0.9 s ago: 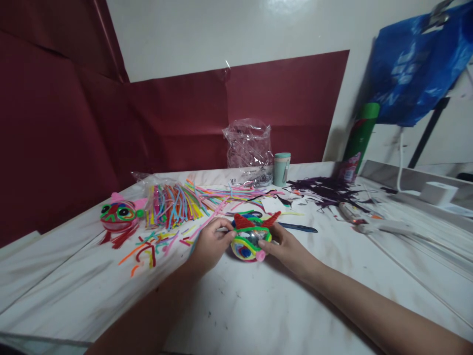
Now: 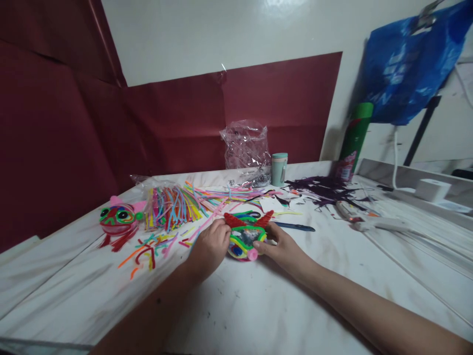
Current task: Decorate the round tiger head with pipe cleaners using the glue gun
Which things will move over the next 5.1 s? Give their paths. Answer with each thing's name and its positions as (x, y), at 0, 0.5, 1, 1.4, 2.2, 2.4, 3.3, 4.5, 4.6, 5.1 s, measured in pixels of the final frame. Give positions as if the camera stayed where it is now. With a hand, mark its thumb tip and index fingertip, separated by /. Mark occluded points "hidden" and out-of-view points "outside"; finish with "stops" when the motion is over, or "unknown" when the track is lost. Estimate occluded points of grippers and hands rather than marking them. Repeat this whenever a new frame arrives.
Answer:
round tiger head with red ears: (246, 240) (245, 237) (248, 237) (247, 237) (245, 234) (245, 232) (243, 229) stops
left hand: (227, 232)/(232, 237) (226, 226)/(228, 227) (235, 229)/(233, 222) (241, 245)/(233, 222) (239, 236)/(232, 221) (237, 233)/(230, 221) (233, 225)/(231, 222) (240, 240)/(232, 224) stops
right hand: (251, 241)/(253, 226) (252, 240)/(254, 226) (257, 235)/(254, 226) (257, 234)/(254, 227) (263, 225)/(256, 227) stops

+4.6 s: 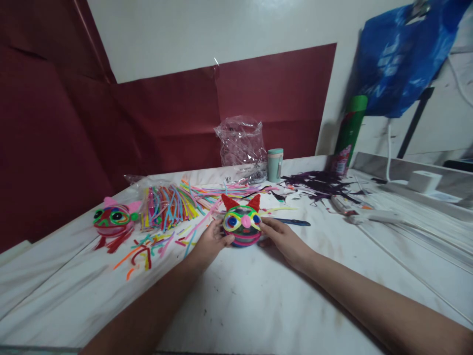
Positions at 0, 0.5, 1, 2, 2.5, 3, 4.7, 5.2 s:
round tiger head with red ears: (242, 225) (241, 223) (242, 222) (237, 227) (234, 233) (227, 227) hidden (216, 220)
dark blue pipe cleaner: (292, 222) (292, 222) (292, 222) (292, 222) (292, 222) (292, 222) (287, 204) (288, 183)
left hand: (236, 236)/(229, 222) (235, 234)/(227, 221) (212, 217)/(212, 221) (239, 237)/(227, 215) (233, 236)/(226, 217) (219, 226)/(216, 216) unknown
right hand: (256, 223)/(251, 221) (259, 221)/(254, 218) (270, 224)/(268, 222) (255, 231)/(256, 222) (253, 235)/(252, 223) (264, 223)/(258, 217) (282, 212)/(283, 207) (284, 196)/(284, 193)

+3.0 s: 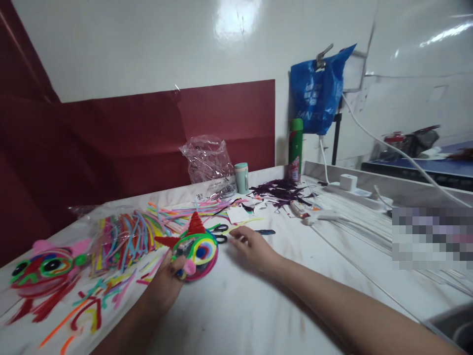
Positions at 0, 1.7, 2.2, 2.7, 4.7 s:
round tiger head with red ears: (195, 254) hidden (184, 247) hidden hidden
dark blue pipe cleaner: (262, 232) (252, 219) (252, 198) (267, 207) (269, 217)
long pale yellow pipe cleaner: (253, 221) (253, 221) (253, 221) (253, 221) (222, 257)
right hand: (233, 243)/(228, 237) (249, 227)/(251, 222) (250, 211)/(251, 207) (267, 211)/(267, 209) (218, 263)/(214, 274)

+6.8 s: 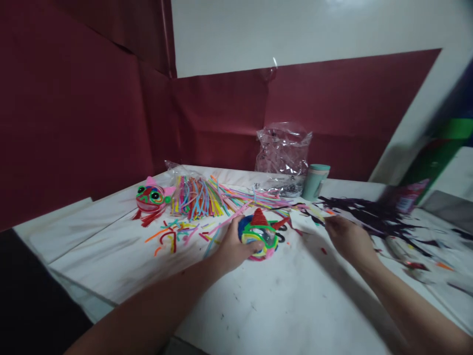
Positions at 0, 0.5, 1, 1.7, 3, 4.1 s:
round tiger head with red ears: (258, 237) (258, 237) (258, 237) (261, 236) (271, 242) (269, 237)
long pale yellow pipe cleaner: (346, 240) (351, 252) stops
left hand: (262, 244)/(247, 216) (259, 238)/(246, 216) (258, 238)/(247, 218) (260, 240)/(247, 218) (208, 223)/(210, 216) (235, 210)/(235, 211)
right hand: (327, 223)/(324, 223) (281, 248)/(273, 241) (278, 252)/(269, 244) (270, 253)/(268, 229) (275, 247)/(277, 230) (278, 245)/(274, 227)

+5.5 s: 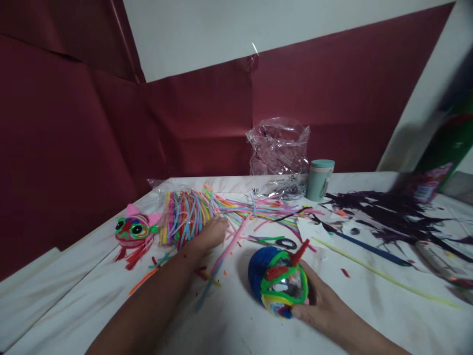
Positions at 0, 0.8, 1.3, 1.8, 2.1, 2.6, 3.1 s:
left hand: (230, 233)/(228, 231) (235, 226)/(234, 218) (237, 226)/(237, 218) (232, 226)/(232, 221) (225, 225)/(228, 228) (227, 226)/(226, 226) (219, 226)/(221, 230)

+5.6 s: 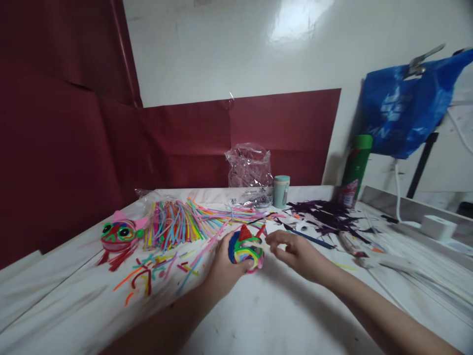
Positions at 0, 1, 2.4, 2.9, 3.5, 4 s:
short pale pipe cleaner piece: hidden (253, 244) (245, 248) (245, 249) (248, 249) (256, 257)
right hand: (274, 246)/(273, 255) (261, 248)/(264, 257) (256, 255)/(256, 260) (257, 254)/(257, 261) (259, 254)/(261, 261) (268, 259)/(272, 262)

